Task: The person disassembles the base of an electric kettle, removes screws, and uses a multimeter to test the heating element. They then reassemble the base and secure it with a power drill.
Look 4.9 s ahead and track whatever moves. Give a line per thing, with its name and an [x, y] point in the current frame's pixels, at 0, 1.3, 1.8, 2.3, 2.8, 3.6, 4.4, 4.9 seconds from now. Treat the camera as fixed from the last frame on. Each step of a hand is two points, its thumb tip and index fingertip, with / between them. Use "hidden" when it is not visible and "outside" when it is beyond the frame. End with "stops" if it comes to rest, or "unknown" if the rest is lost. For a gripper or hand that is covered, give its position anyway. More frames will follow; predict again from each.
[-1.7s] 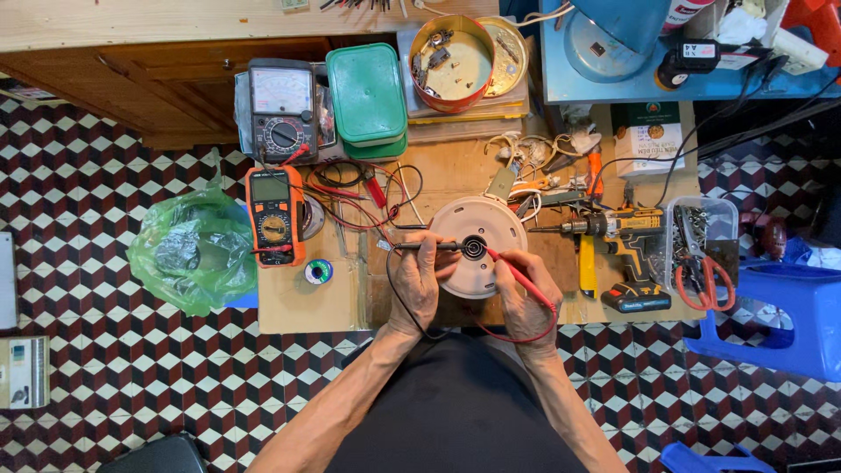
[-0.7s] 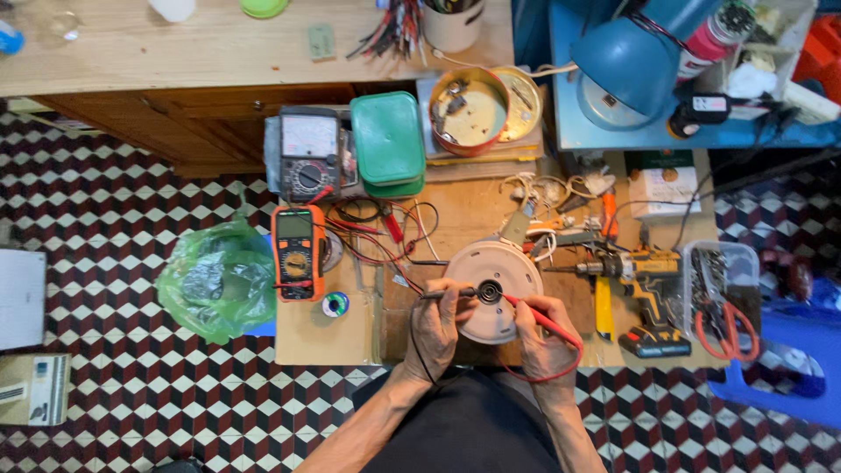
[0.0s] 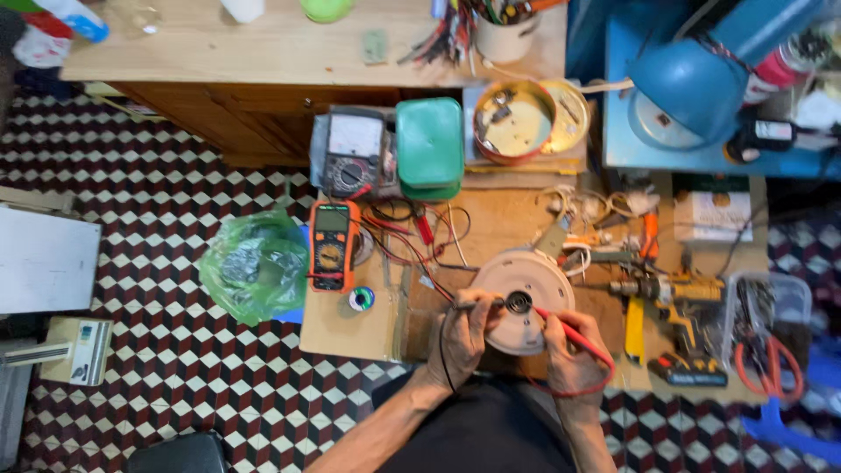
beige electric kettle with grey lid and handle: [522, 298] [471, 340] [446, 363] [462, 347] [484, 324] [497, 317] [513, 294] [513, 294]
black multimeter probe: [478, 304] [404, 362] [363, 409] [401, 387] [435, 337] [434, 330] [454, 311] [458, 307]
red multimeter probe: [572, 335] [538, 279] [524, 301] [528, 286] [542, 239] [562, 241] [551, 327] [562, 326]
left hand: [498, 311]/[494, 298] [389, 349]/[401, 346] [358, 389]/[371, 380] [388, 365]/[403, 357] [426, 324]/[434, 313] [447, 328]/[442, 321] [472, 305]/[461, 300] [478, 302]/[477, 296]
right hand: [553, 318]/[556, 315] [526, 282]/[519, 265] [512, 295]/[502, 283] [509, 277]/[512, 267] [516, 240]/[515, 250] [532, 245]/[525, 253] [533, 314]/[531, 300] [541, 309]/[540, 303]

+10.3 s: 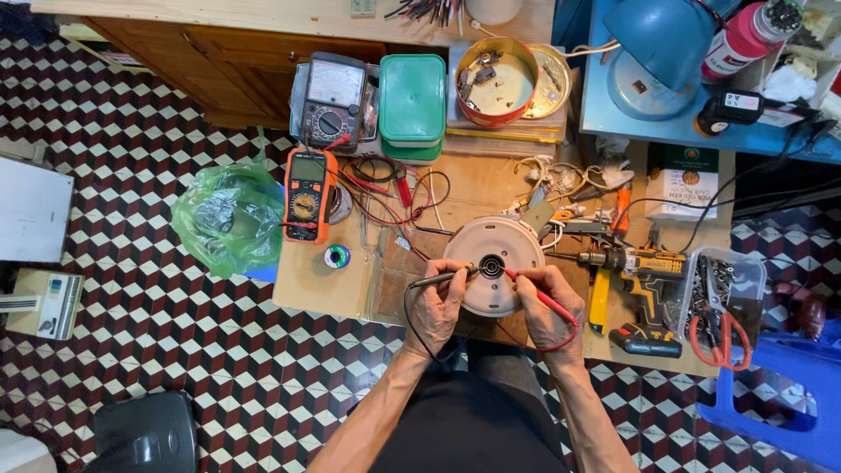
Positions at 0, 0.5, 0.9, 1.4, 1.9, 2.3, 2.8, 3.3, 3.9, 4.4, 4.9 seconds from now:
beige electric kettle with grey lid and handle: [494, 264] [494, 264] [494, 264] [494, 264] [494, 264] [494, 264] [494, 264] [494, 264] [487, 284] [469, 305] [465, 237]
black multimeter probe: [440, 277] [440, 277] [442, 276] [443, 276] [440, 278] [442, 278] [441, 275] [438, 277] [448, 219] [421, 260] [369, 290]
red multimeter probe: [541, 296] [542, 296] [541, 295] [543, 293] [545, 295] [546, 295] [539, 291] [542, 293] [619, 333] [602, 302] [587, 272]
left hand: [462, 274]/[459, 270] [463, 274]/[460, 270] [463, 272]/[460, 268] [465, 273]/[462, 268] [465, 275]/[462, 271] [464, 275]/[461, 270] [463, 272]/[460, 266] [459, 272]/[456, 268] [457, 213]/[456, 210] [432, 253]/[432, 245] [380, 284]/[378, 277]
right hand: [522, 281]/[519, 278] [522, 281]/[520, 279] [522, 281]/[519, 278] [525, 282]/[521, 279] [525, 282]/[521, 280] [525, 282]/[522, 281] [522, 277]/[519, 276] [522, 278]/[519, 276] [558, 308]/[546, 294] [519, 232]/[509, 248] [475, 269]/[469, 258]

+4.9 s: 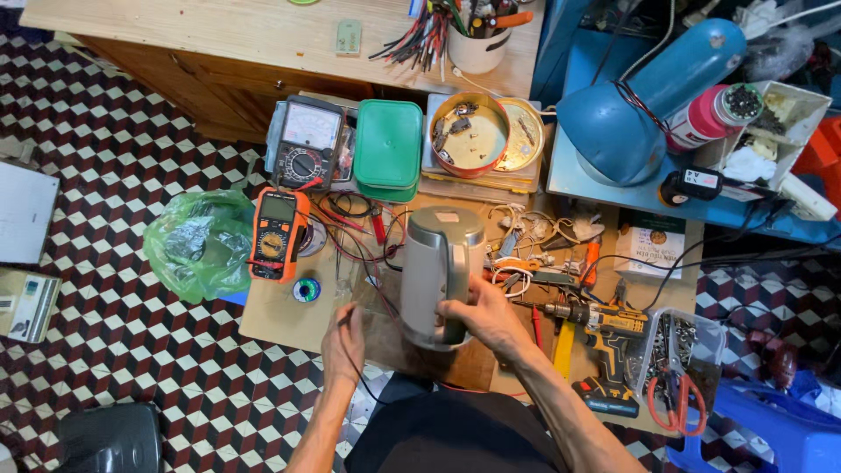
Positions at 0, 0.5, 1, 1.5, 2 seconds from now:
beige electric kettle with grey lid and handle: [442, 276] [457, 279] [475, 312] [484, 343] [484, 344]
black multimeter probe: [347, 317] [377, 283] [385, 311] stops
left hand: [358, 311]/[357, 303] [374, 323]/[377, 288] [451, 287]/[447, 254] [485, 322]/[492, 286] [485, 323]/[494, 288]
right hand: [450, 307]/[446, 294] [450, 351]/[447, 336] [470, 384]/[465, 365] [458, 409]/[464, 384] [458, 411]/[461, 388]

